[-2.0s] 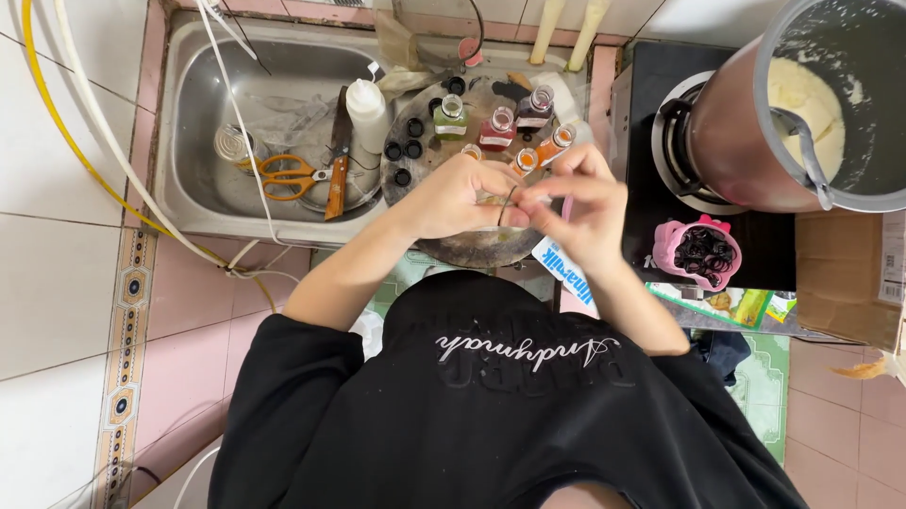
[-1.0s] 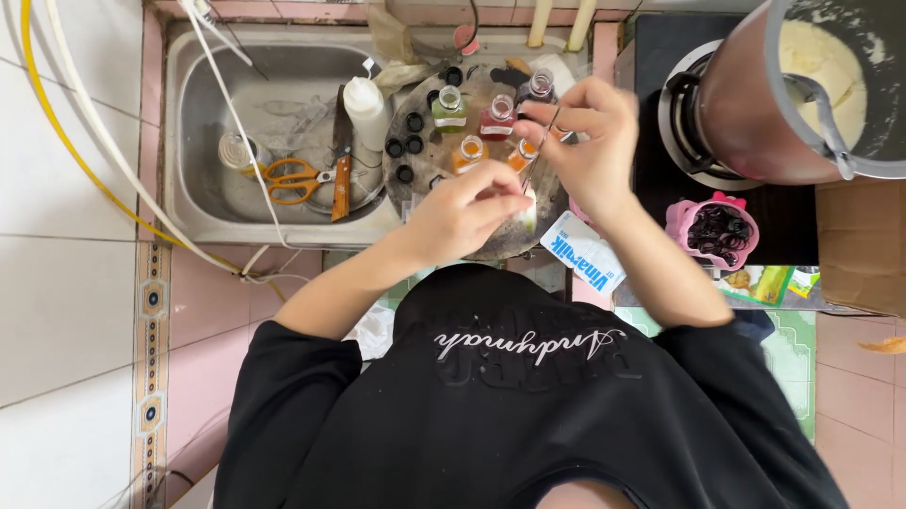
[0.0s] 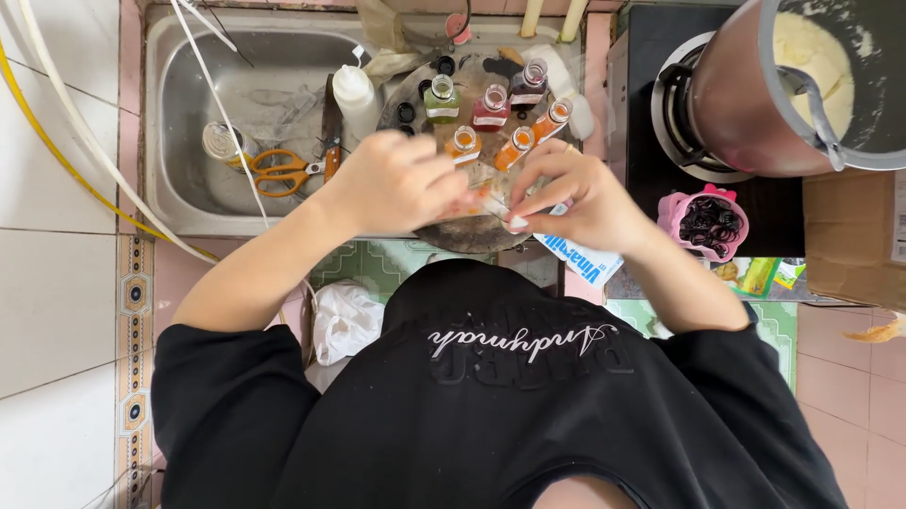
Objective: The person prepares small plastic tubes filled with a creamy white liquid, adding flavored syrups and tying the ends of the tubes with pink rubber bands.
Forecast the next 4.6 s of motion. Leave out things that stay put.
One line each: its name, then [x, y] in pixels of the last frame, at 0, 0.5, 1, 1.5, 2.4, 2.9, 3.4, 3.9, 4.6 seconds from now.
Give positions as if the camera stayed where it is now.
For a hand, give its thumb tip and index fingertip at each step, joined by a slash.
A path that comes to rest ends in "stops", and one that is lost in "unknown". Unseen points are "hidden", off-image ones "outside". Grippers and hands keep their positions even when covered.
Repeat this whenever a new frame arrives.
cream-filled plastic tube with green tip: [497, 208] [518, 232] [496, 239] [475, 244] [545, 276] [497, 210] [500, 243] hidden hidden
black rubber band: [486, 197] [507, 187] [520, 195] [526, 215] [535, 253] [510, 169] [509, 221] hidden hidden
left hand: [470, 216]/[449, 203] [516, 208]/[532, 195] [506, 216]/[506, 208] [504, 235]/[507, 230] [518, 261]/[512, 252] [521, 136]/[523, 104] [527, 244]/[537, 236] [513, 212]/[510, 213] [500, 210]/[499, 205]
right hand: [520, 238]/[512, 224] [521, 200]/[523, 182] [535, 211]/[518, 199] [572, 254]/[573, 241] [528, 267]/[517, 251] [506, 199]/[502, 191] [530, 232]/[529, 211] [548, 207]/[539, 199] [528, 199]/[512, 198]

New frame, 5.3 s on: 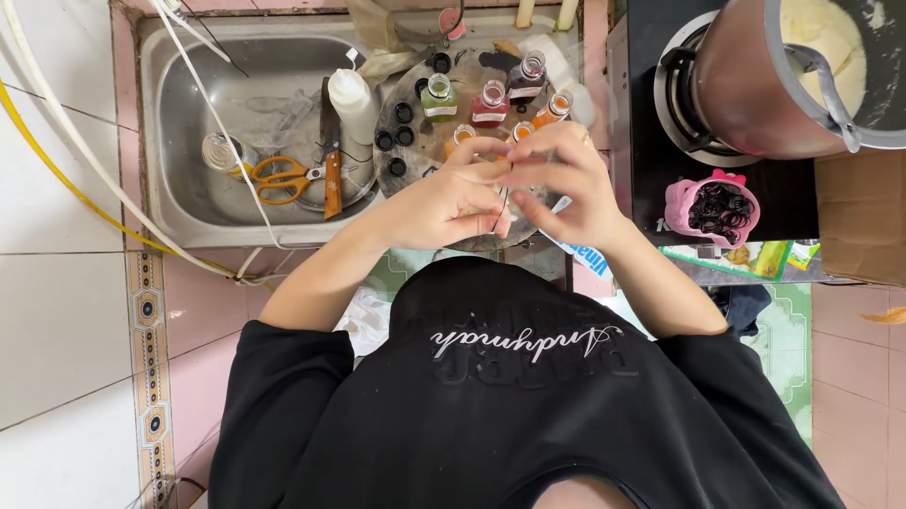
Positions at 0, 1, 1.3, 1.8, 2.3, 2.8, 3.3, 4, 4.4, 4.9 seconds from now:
cream-filled plastic tube with green tip: [501, 223] [500, 213] [507, 275] [527, 274] [487, 228] [529, 184] [486, 219] [485, 245] [621, 260] outside
black rubber band: [501, 206] [520, 167] [516, 172] [508, 181] [501, 189] [507, 194] [513, 199] [528, 230] hidden hidden
left hand: [498, 232]/[496, 233] [493, 201]/[500, 193] [504, 248]/[514, 234] [499, 253]/[495, 246] [504, 222]/[493, 199] [517, 159]/[546, 156] [510, 210]/[521, 202] [517, 232]/[518, 228] [609, 246]/[622, 231] [574, 210]/[578, 203]
right hand: [516, 192]/[510, 176] [505, 185]/[490, 157] [510, 261]/[505, 248] [510, 265]/[503, 247] [516, 231]/[517, 222] [523, 185]/[530, 178] [526, 198]/[531, 185] [550, 256]/[541, 231] [600, 273]/[609, 242] [905, 164]/outside

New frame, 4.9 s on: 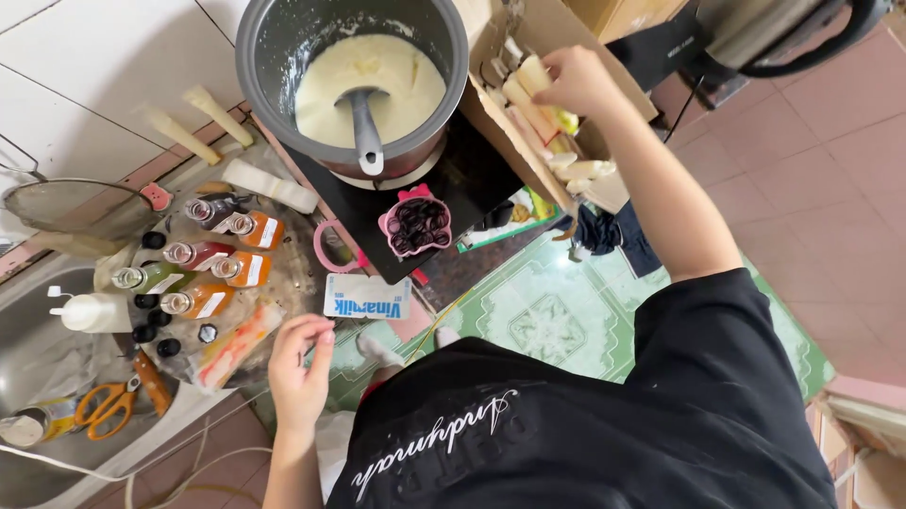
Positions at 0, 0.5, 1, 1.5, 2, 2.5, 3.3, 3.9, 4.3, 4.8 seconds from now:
cream-filled plastic tube with orange tip: [184, 136] [184, 136] [184, 136] [184, 136] [187, 140] [150, 134] [208, 371] [249, 387] [253, 375] [222, 378]
left hand: [328, 335]/[329, 326] [319, 349]/[318, 342] [173, 219]/[166, 213] [175, 139]/[156, 144] [166, 133]/[164, 144] [132, 130]/[131, 135] [150, 388]/[126, 379] [193, 395]/[179, 390] [192, 402]/[175, 379] [161, 394]/[149, 392]
right hand: [536, 101]/[544, 68] [534, 100]/[550, 74] [463, 293]/[456, 285] [393, 305]/[390, 296] [380, 308]/[378, 300] [372, 303]/[368, 296] [211, 342]/[201, 337] [245, 368]/[231, 363] [232, 364]/[225, 353] [214, 383]/[199, 357]

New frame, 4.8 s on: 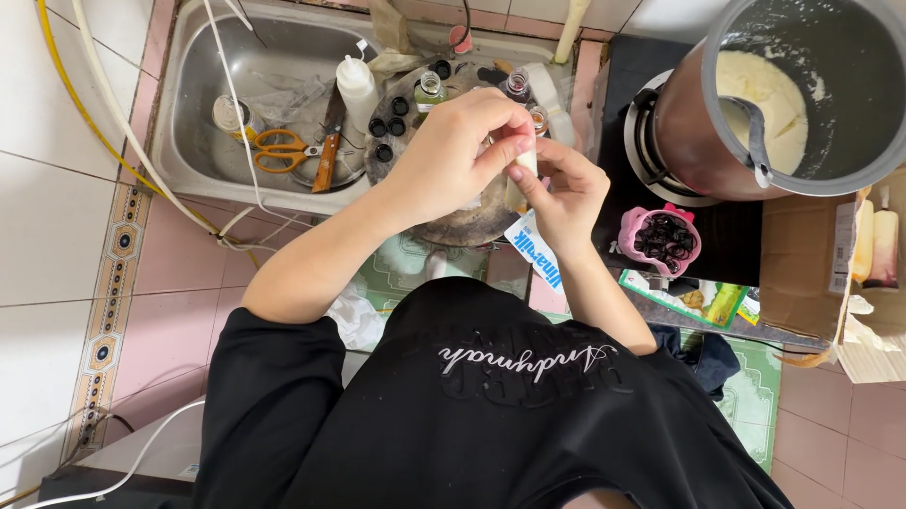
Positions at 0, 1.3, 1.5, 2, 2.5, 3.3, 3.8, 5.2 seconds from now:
cream-filled plastic tube with orange tip: [521, 177] [465, 180] [456, 167] [456, 182] [467, 162] [499, 146] [517, 240] [618, 278]
left hand: [527, 146]/[524, 136] [441, 129]/[437, 116] [439, 123]/[432, 109] [443, 134]/[434, 121] [451, 113]/[440, 111] [487, 120]/[475, 112] [502, 233]/[495, 221] [622, 208]/[617, 212]
right hand: [510, 174]/[524, 145] [471, 190]/[456, 174] [463, 183]/[441, 175] [471, 176]/[430, 191] [488, 173]/[446, 182] [499, 139]/[518, 123] [525, 233]/[510, 233] [635, 260]/[629, 250]

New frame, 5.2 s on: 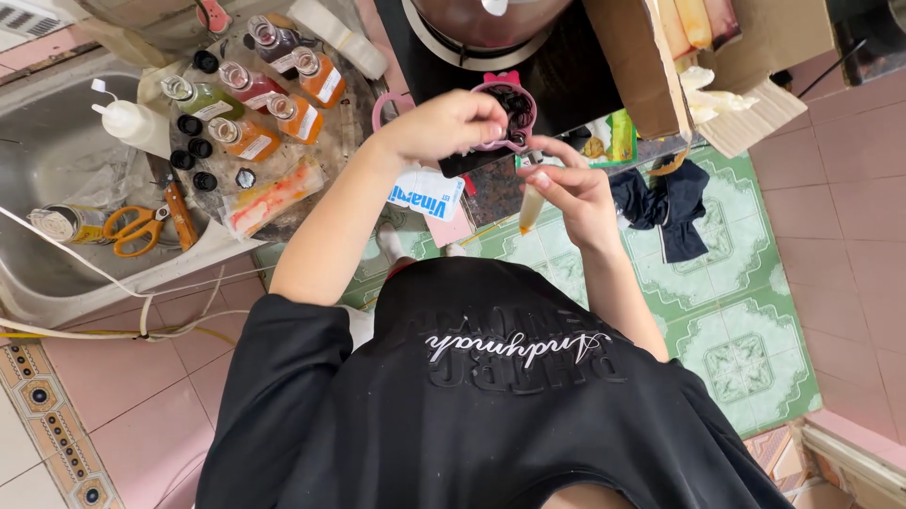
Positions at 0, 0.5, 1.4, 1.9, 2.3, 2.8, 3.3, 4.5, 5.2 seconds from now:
cream-filled plastic tube with orange tip: [532, 202] [455, 191] [350, 195] [333, 259] [322, 237] [306, 209] [306, 266] [271, 186] [275, 181]
black rubber band: hidden [432, 147] [334, 195] [334, 244] [320, 209] [302, 163] [318, 232] hidden [261, 136]
left hand: [501, 133]/[500, 138] [425, 144]/[412, 140] [346, 194]/[346, 159] [356, 243]/[359, 224] [343, 227]/[341, 220] [313, 229]/[301, 217] [304, 258]/[288, 251] [314, 220]/[312, 205] [287, 212]/[280, 200]
right hand: [536, 179]/[526, 172] [450, 157]/[440, 152] [350, 187]/[338, 174] [352, 230]/[331, 223] [346, 221]/[315, 226] [313, 139]/[332, 129] [333, 266]/[300, 249] [279, 174]/[308, 156] [243, 167]/[265, 144]

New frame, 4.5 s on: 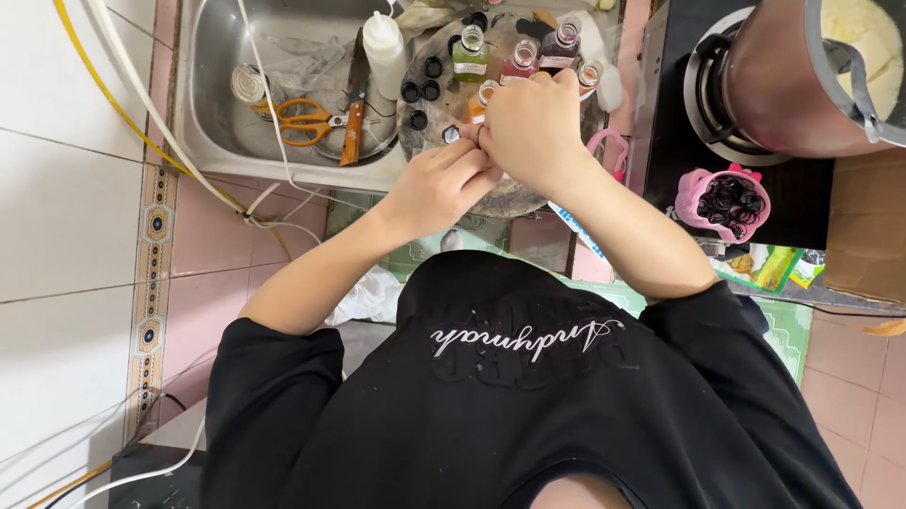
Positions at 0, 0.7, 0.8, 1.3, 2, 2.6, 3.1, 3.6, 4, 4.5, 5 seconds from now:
cream-filled plastic tube with orange tip: [474, 134] [487, 133] [481, 166] [515, 247] [496, 191] [510, 185] [520, 180] [517, 195] [514, 210] [509, 197] [499, 208]
black rubber band: hidden [505, 91] [507, 126] [507, 135] [507, 148] [524, 132] [537, 120] [517, 162] [498, 201] [504, 166] [529, 172]
left hand: [487, 182]/[496, 169] [474, 163]/[483, 150] [463, 150]/[464, 140] [480, 226]/[483, 220] [509, 158]/[538, 140] [513, 184]/[516, 180] [512, 184]/[526, 173] [500, 216]/[506, 209] [478, 235]/[474, 211] [520, 165]/[541, 159] [517, 191]/[517, 186]
right hand: [472, 127]/[503, 127] [474, 107]/[496, 98] [478, 147]/[471, 122] [508, 228]/[497, 215] [520, 169]/[525, 159] [541, 183]/[526, 174] [551, 104]/[557, 98] [516, 232]/[506, 207] [517, 223]/[512, 207] [526, 171]/[533, 153] [542, 185]/[524, 179]

